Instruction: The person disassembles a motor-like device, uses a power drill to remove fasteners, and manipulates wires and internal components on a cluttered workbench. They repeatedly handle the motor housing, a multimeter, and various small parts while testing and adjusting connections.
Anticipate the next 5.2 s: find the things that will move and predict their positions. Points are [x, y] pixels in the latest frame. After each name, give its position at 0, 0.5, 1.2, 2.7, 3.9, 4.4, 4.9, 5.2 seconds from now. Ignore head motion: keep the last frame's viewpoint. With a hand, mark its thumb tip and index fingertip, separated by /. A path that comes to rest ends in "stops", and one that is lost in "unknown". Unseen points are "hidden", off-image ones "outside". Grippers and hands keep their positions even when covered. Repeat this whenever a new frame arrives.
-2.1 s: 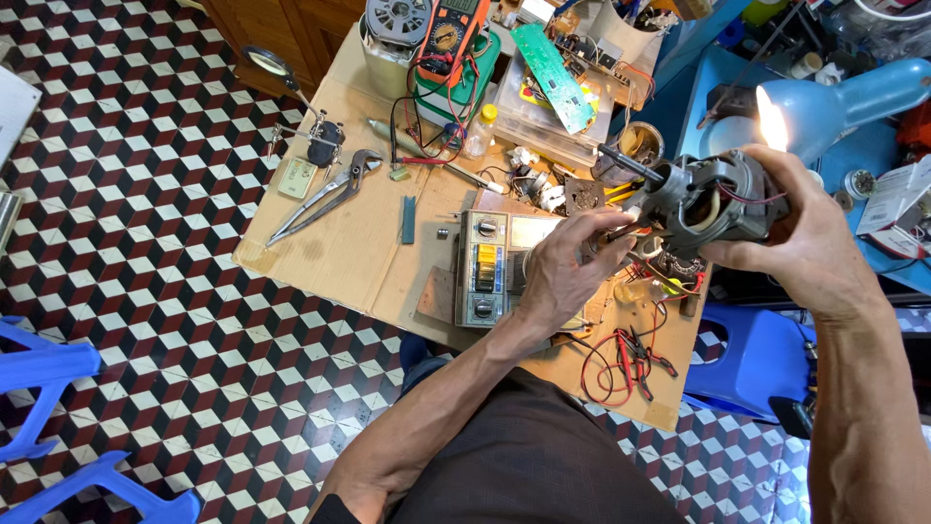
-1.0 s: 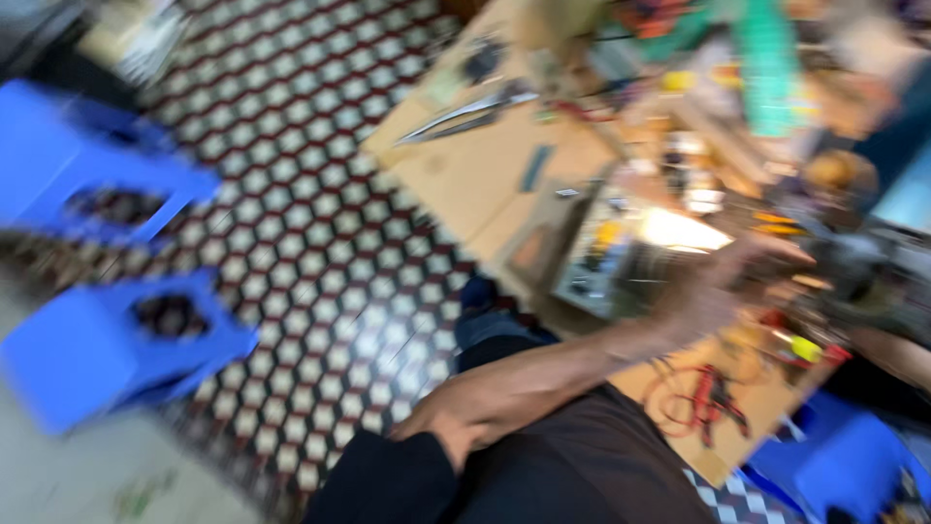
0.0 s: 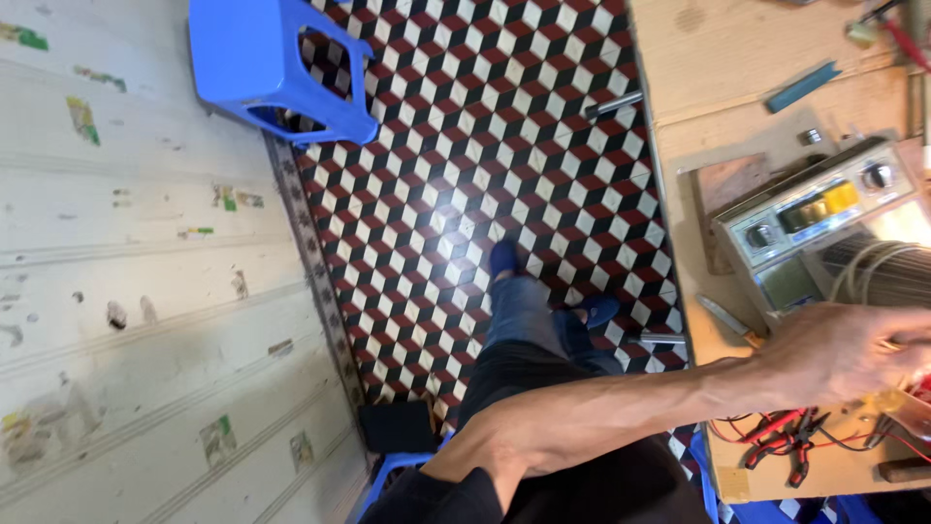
table fan body with exposed motor: [873, 269] outside outside outside outside stops
left hand: [907, 372]/[925, 344] [805, 313]/[809, 318] [614, 243]/[627, 226] [911, 236]/[923, 227] outside outside outside outside
right hand: [796, 288]/[870, 269] [869, 388]/outside [757, 339]/[781, 328] outside outside outside outside outside

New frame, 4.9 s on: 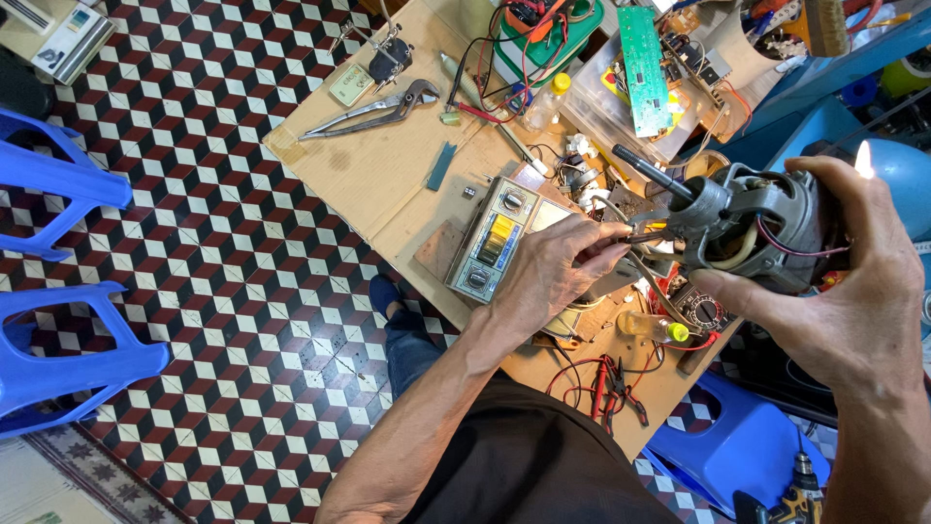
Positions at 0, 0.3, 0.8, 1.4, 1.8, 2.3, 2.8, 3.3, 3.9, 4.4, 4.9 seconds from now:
table fan body with exposed motor: [676, 240] [678, 242] [672, 242] [636, 237] [632, 228] [631, 244] [623, 256] [607, 250] [616, 265] [620, 269] [629, 262]
left hand: [622, 262]/[627, 235] [624, 259]/[629, 234] [628, 258]/[632, 234] [620, 264]/[619, 232] [631, 257]/[631, 246] [639, 272]/[635, 273] [622, 281]/[626, 294] [607, 285]/[630, 279] [588, 274]/[605, 261] [588, 278]/[603, 263] [607, 276]/[617, 258]
right hand: [700, 287]/[792, 174] [703, 279]/[797, 169] [693, 281]/[786, 165] [665, 281]/[717, 160] [652, 271]/[721, 143] [778, 319]/[712, 305] [591, 434]/[605, 397] [553, 342]/[570, 325] [709, 318]/[688, 303] [679, 347]/[672, 327] [624, 344]/[643, 334]

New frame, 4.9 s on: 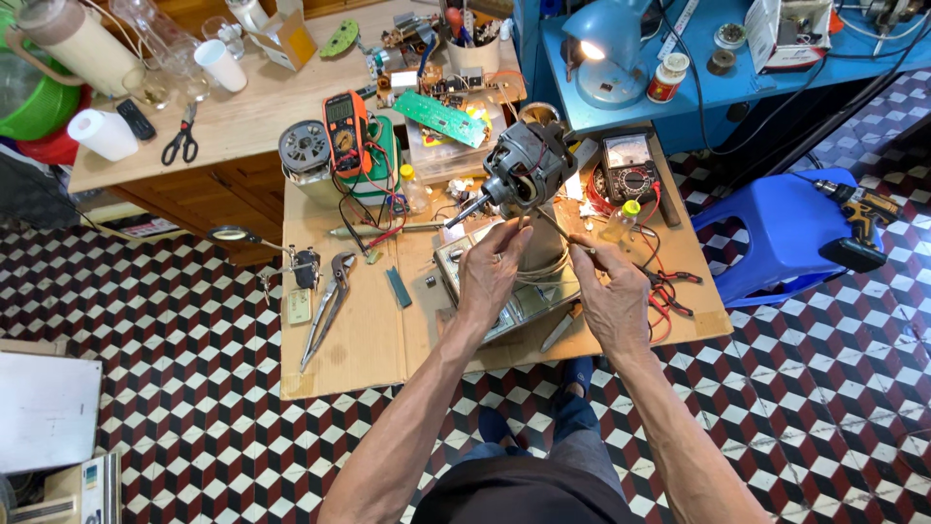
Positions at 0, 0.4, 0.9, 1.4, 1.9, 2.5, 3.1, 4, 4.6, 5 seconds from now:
table fan body with exposed motor: [529, 215] [528, 212] [522, 222] [528, 222] [531, 220] [529, 216] [508, 226] [547, 220] [551, 216] [556, 219]
left hand: [528, 234]/[523, 221] [528, 234]/[525, 225] [494, 246]/[501, 235] [490, 253]/[489, 237] [530, 224]/[510, 214] [522, 225]/[502, 214] [481, 255]/[476, 243] [443, 197]/[455, 207] [432, 208]/[454, 219] [466, 211]/[464, 195]
right hand: [575, 252]/[578, 237] [569, 256]/[574, 240] [615, 254]/[607, 239] [582, 256]/[593, 231] [579, 220]/[572, 213] [598, 211]/[583, 207] [618, 252]/[603, 257] [618, 147]/[600, 153] [612, 144]/[588, 166] [612, 137]/[585, 158]

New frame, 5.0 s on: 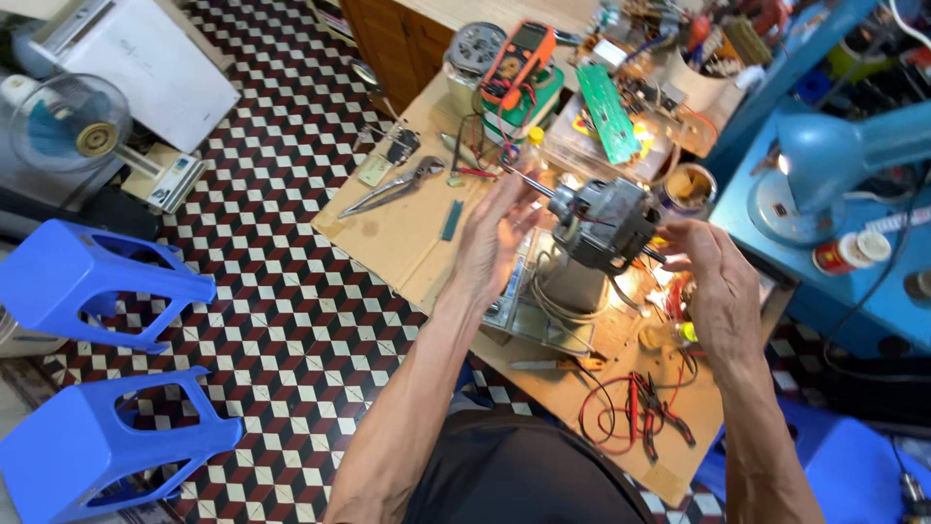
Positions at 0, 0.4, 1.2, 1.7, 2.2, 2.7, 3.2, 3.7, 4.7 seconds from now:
table fan body with exposed motor: [585, 259] [583, 258] [586, 249] [593, 257] [597, 287] [580, 291] [589, 302] [587, 302] [567, 263]
left hand: [508, 183]/[529, 170] [527, 158]/[536, 168] [544, 248]/[531, 209] [600, 305]/[555, 243] [602, 306]/[560, 270] [593, 341]/[566, 271] [547, 326]/[577, 281] [558, 313]/[585, 291] [538, 347]/[551, 364]
right hand: [703, 228]/[668, 228] [717, 223]/[675, 230] [610, 271]/[615, 243] [598, 283]/[599, 261] [571, 314]/[592, 306] [563, 327]/[575, 301] [553, 318]/[567, 292] [539, 278]/[570, 286] [612, 425]/[615, 419]

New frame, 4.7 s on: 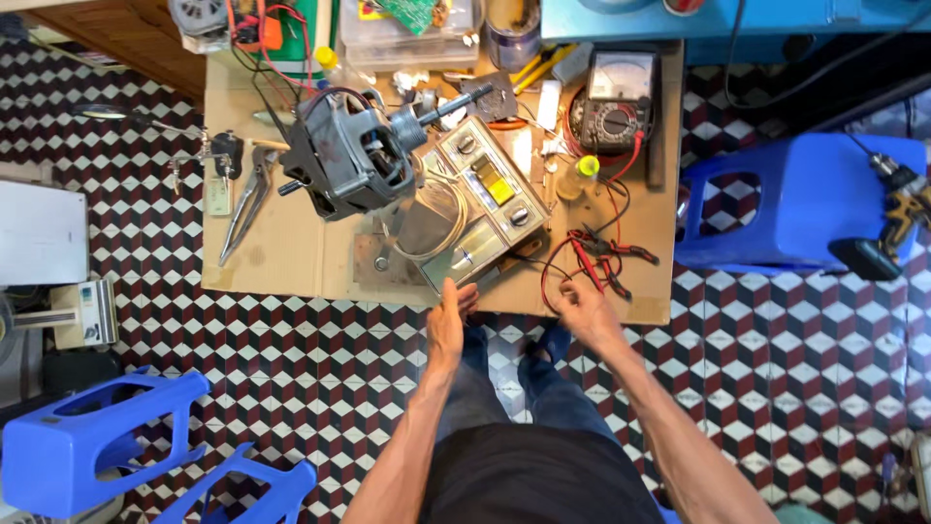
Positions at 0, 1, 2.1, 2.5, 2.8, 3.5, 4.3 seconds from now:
left hand: [444, 280]/[473, 282] [309, 199]/[313, 187] [362, 64]/[378, 55] outside/[378, 25] [376, 186]/[387, 175] [372, 205]/[381, 181] [397, 238]/[409, 242]
right hand: [559, 297]/[562, 287] [290, 218]/[319, 183] [379, 199]/[414, 190] [383, 200]/[391, 197] [383, 211]/[379, 224] [362, 219]/[383, 223] [583, 295]/[550, 303]

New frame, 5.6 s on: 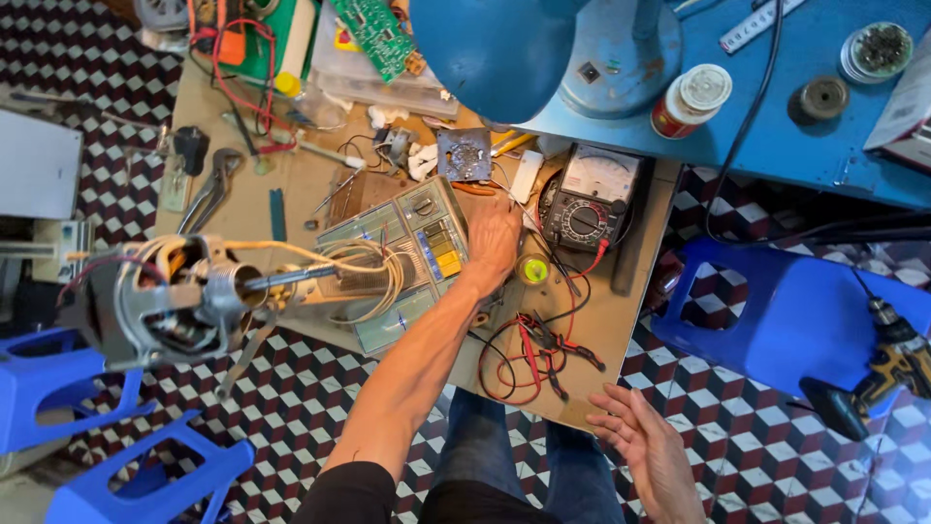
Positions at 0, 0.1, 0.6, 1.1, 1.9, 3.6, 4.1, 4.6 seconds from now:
yellow and black cordless drill: [880, 371] [880, 371] [880, 371] [880, 371] [880, 371] hidden outside outside
small white tissue: [529, 221] [529, 221] [529, 221] [533, 225] [657, 328] [562, 417] [198, 406] [160, 322]
left hand: [506, 231]/[516, 216] [509, 233]/[516, 219] [529, 235]/[530, 233] [520, 230]/[511, 231] [616, 345]/[618, 312] [566, 414]/[570, 411] [158, 481]/[166, 437] [161, 377]/[114, 325]
right hand: [639, 393]/[606, 390] [643, 389]/[614, 389] [633, 249]/[635, 241] [644, 228]/[650, 209] [673, 304]/[655, 306] unknown

